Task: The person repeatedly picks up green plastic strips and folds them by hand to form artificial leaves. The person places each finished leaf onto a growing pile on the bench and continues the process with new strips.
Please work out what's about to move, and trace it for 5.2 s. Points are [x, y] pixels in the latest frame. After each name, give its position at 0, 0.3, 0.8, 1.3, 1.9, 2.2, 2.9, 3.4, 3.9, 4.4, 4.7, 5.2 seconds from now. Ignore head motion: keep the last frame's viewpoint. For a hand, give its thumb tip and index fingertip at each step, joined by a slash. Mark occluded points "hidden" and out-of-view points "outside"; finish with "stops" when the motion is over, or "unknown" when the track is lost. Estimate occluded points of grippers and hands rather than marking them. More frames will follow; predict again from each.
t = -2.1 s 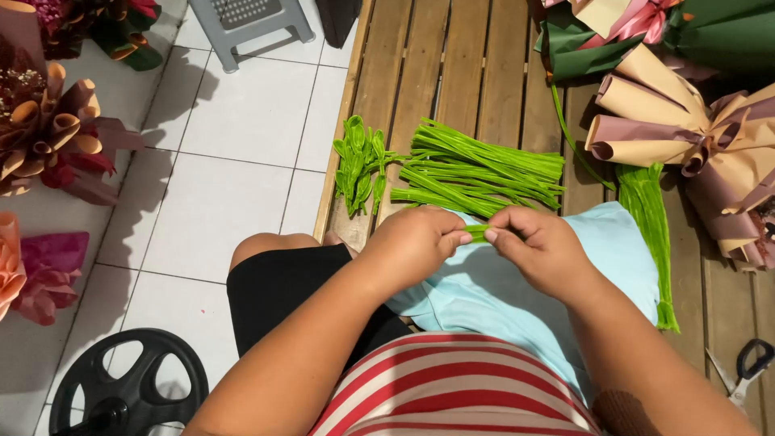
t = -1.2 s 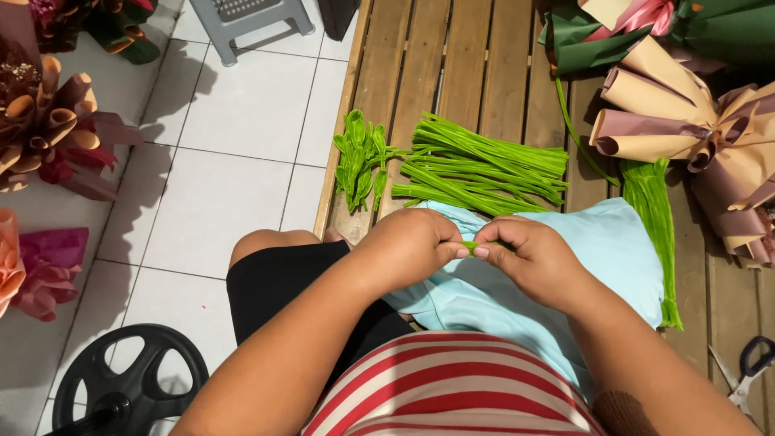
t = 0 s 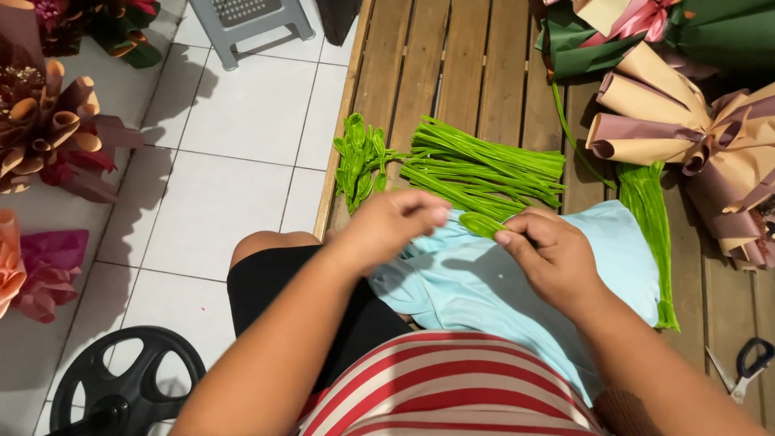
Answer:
folded green strip leaf: [483, 225] [481, 228] [477, 224] [476, 230] [481, 219] [478, 227] [476, 225] [473, 223] [482, 214] [487, 229] [481, 226] [464, 211]
left hand: [444, 214]/[447, 205] [467, 212]/[467, 217] [456, 205]/[455, 205] [463, 209]/[463, 210] [486, 222]/[477, 234] [479, 222]/[468, 236] [492, 223]/[474, 245] [487, 223]/[470, 244] [494, 225]/[483, 232] [496, 238]/[487, 247] [483, 231]/[467, 238] [473, 224]/[459, 237]
right hand: [500, 231]/[499, 241] [493, 235]/[493, 244] [491, 248]/[489, 231] [481, 237]/[470, 243] [491, 231]/[478, 247] [484, 239]/[472, 249] [498, 226]/[476, 245] [495, 242]/[472, 240] [494, 232]/[489, 232] [501, 244]/[482, 260] [492, 245]/[484, 249] [479, 233]/[485, 232]

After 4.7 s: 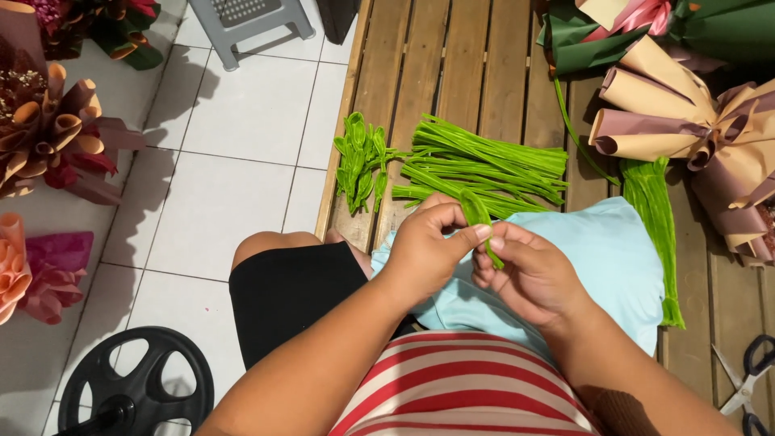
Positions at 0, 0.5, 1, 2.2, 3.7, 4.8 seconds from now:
folded green strip leaf: [481, 224] [464, 209] [476, 222] [481, 226] [486, 237] [462, 215]
left hand: [482, 229]/[467, 236] [472, 221]/[458, 235] [482, 234]/[466, 243] [490, 230]/[478, 240] [491, 248]/[484, 252] [470, 226]/[465, 242]
right hand: [492, 243]/[484, 247] [479, 231]/[485, 230] [484, 259]/[483, 250] [507, 265]/[489, 259] [494, 261]/[483, 272] [479, 239]/[491, 243]

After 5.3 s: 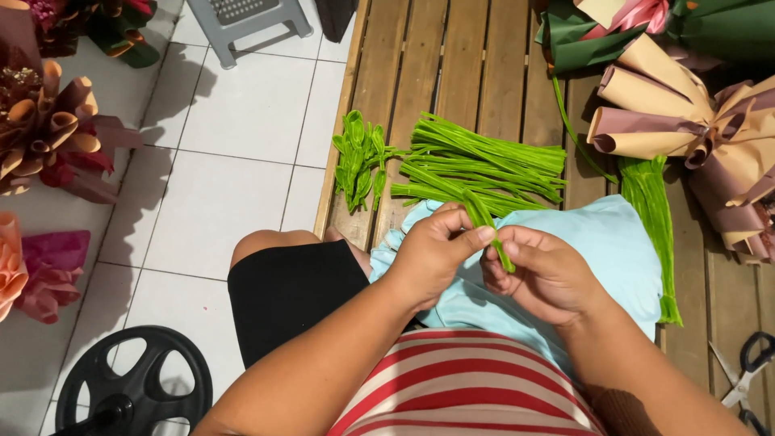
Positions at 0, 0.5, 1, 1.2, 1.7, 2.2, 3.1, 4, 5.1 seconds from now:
folded green strip leaf: [484, 225] [473, 223] [473, 222] [470, 227] [481, 232] [482, 226] [495, 233] [485, 230] [501, 241]
left hand: [486, 229]/[477, 241] [484, 238]/[468, 252] [484, 228]/[470, 242] [474, 238]/[466, 240] [498, 240]/[492, 244] [481, 227]/[465, 250] [496, 241]/[500, 230] [484, 237]/[483, 242] [505, 241]/[507, 245]
right hand: [508, 246]/[492, 254] [483, 251]/[493, 256] [496, 256]/[498, 230] [503, 256]/[506, 230] [510, 259]/[498, 252] [509, 251]/[513, 239] [512, 246]/[518, 245] [496, 259]/[491, 250] [518, 250]/[541, 211]

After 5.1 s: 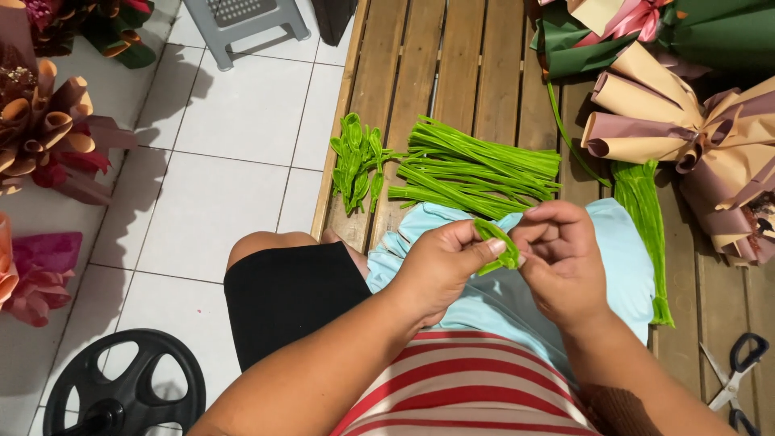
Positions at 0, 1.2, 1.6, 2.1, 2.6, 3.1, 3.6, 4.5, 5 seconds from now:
folded green strip leaf: [498, 243] [487, 218] [481, 221] [478, 224] [480, 227] [471, 242] [474, 230] [473, 232] [486, 233]
left hand: [502, 243]/[504, 247] [479, 219]/[478, 216] [473, 220]/[474, 220] [468, 218]/[469, 221] [481, 224]/[479, 222] [482, 218]/[486, 231] [503, 237]/[504, 250] [491, 246]/[484, 242] [459, 214]/[481, 204]
right hand: [515, 252]/[537, 213] [470, 260]/[521, 211] [500, 245]/[504, 242] [502, 247]/[506, 246] [487, 254]/[476, 254] [490, 257]/[485, 277] [502, 252]/[491, 275] [495, 259]/[481, 268] [508, 261]/[494, 270]

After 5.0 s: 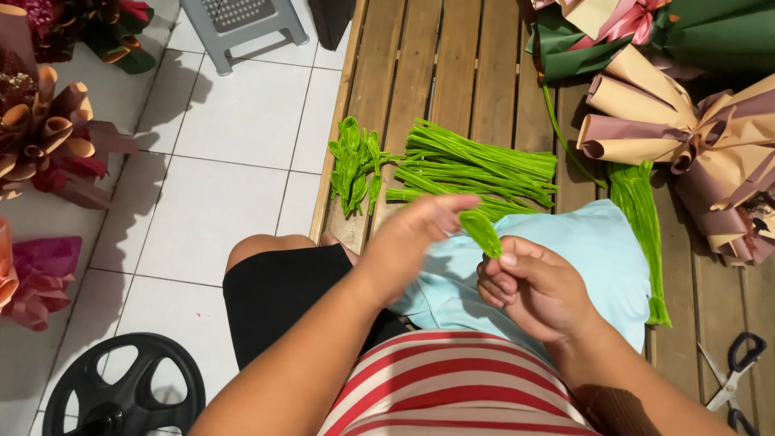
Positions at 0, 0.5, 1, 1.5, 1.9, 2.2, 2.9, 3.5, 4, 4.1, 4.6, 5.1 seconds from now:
folded green strip leaf: [481, 234] [487, 253] [479, 229] [467, 233] [473, 236] [462, 221] [504, 230] [511, 252] [513, 256] [510, 257] [505, 257] [482, 241]
left hand: [453, 215]/[474, 205] [495, 277]/[484, 267] [499, 252]/[490, 228] [491, 242]/[485, 249] [490, 258]/[498, 236] [478, 234]/[471, 243] [490, 244]/[489, 262] [498, 267]/[503, 289] [500, 274]/[502, 295] [497, 274]/[499, 293] [495, 268]/[466, 291] [442, 239]/[451, 242]
right hand: [502, 261]/[488, 270] [499, 277]/[498, 294] [500, 257]/[500, 266] [487, 257]/[494, 261] [496, 255]/[490, 273] [476, 252]/[484, 253] [505, 225]/[507, 221] [534, 248]/[526, 227] [535, 250]/[534, 238] [532, 248]/[531, 239] [515, 243]/[518, 262] [502, 224]/[504, 234]

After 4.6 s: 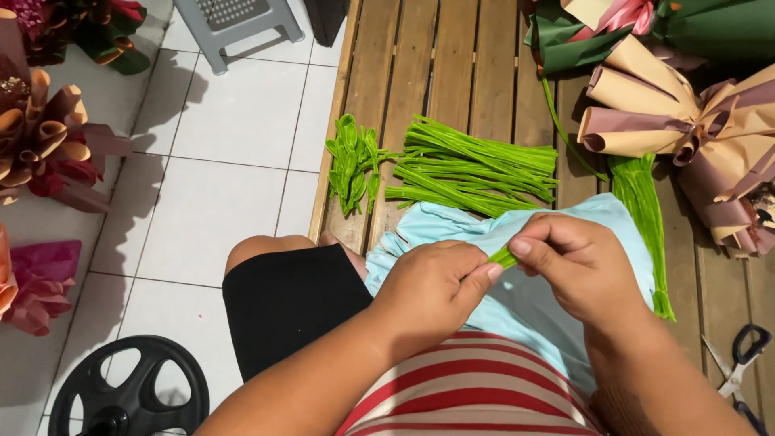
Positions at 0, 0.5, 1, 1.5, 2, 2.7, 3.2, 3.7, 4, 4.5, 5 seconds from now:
folded green strip leaf: [505, 256] [482, 239] [433, 212] [478, 220] [470, 222] [366, 193] [350, 163] hidden hidden hidden hidden
small bunch of straight green strips: [447, 193] [447, 193] [447, 193] [447, 193] [447, 193] [447, 193] [447, 193] [447, 193] [445, 193] [461, 159] [463, 154]
left hand: [495, 268]/[466, 290] [441, 237]/[450, 241] [420, 230]/[432, 235] [458, 243]/[462, 243] [449, 242]/[447, 235] [362, 194]/[367, 191] [352, 160]/[345, 156] [357, 217]/[359, 213] [351, 213]/[354, 211] [355, 216]/[358, 215] [356, 221]/[358, 218]
right hand: [515, 241]/[519, 260] [502, 222]/[504, 231] [522, 181]/[521, 186] [475, 216]/[471, 224] [480, 210]/[467, 198] [474, 204]/[469, 186] [463, 213]/[460, 196] [465, 218]/[465, 221] [470, 214]/[471, 219] [488, 179]/[484, 174] [482, 182]/[492, 180]

